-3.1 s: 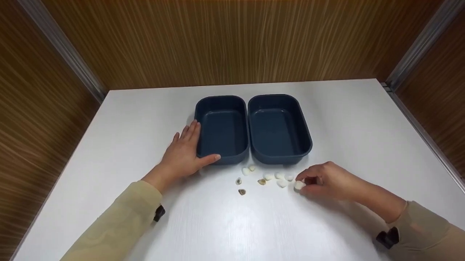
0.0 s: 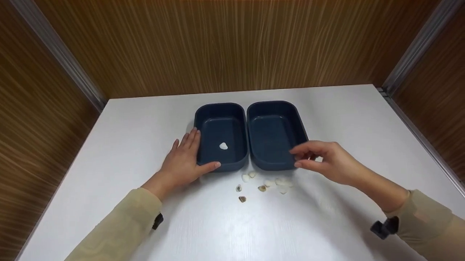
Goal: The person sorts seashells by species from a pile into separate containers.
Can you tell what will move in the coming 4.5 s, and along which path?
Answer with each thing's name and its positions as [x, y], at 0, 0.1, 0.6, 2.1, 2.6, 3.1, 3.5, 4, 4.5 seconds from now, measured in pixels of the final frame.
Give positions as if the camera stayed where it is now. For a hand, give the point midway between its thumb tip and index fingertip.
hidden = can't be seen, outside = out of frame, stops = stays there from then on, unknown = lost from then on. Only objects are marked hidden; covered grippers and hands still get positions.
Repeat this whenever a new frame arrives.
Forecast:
white seashell: [289, 184] [289, 184] [289, 184] [289, 184] [290, 187] [291, 188] [292, 188] [293, 187] [298, 180]
right hand: [298, 159] [301, 163] [301, 183] [294, 186] [294, 188] [295, 188] [296, 188] [297, 187] [303, 181]

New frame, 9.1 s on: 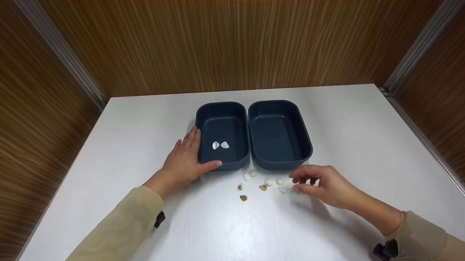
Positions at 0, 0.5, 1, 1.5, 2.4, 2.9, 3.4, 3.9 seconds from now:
white seashell: [283, 190] [283, 190] [282, 189] [283, 189] [286, 193] [288, 193] [279, 180] [253, 137]
right hand: [296, 182] [292, 189] [288, 192] [287, 191] [290, 193] [291, 193] [283, 179] [259, 138]

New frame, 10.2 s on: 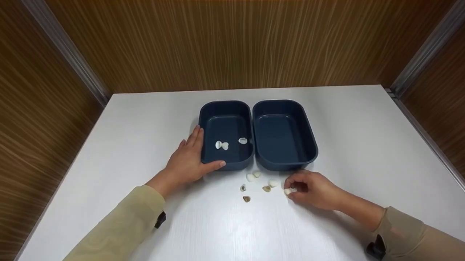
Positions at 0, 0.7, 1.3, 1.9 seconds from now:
white seashell: [288, 191] [290, 190] [286, 177] [270, 137]
right hand: [292, 191] [293, 191] [290, 177] [275, 139]

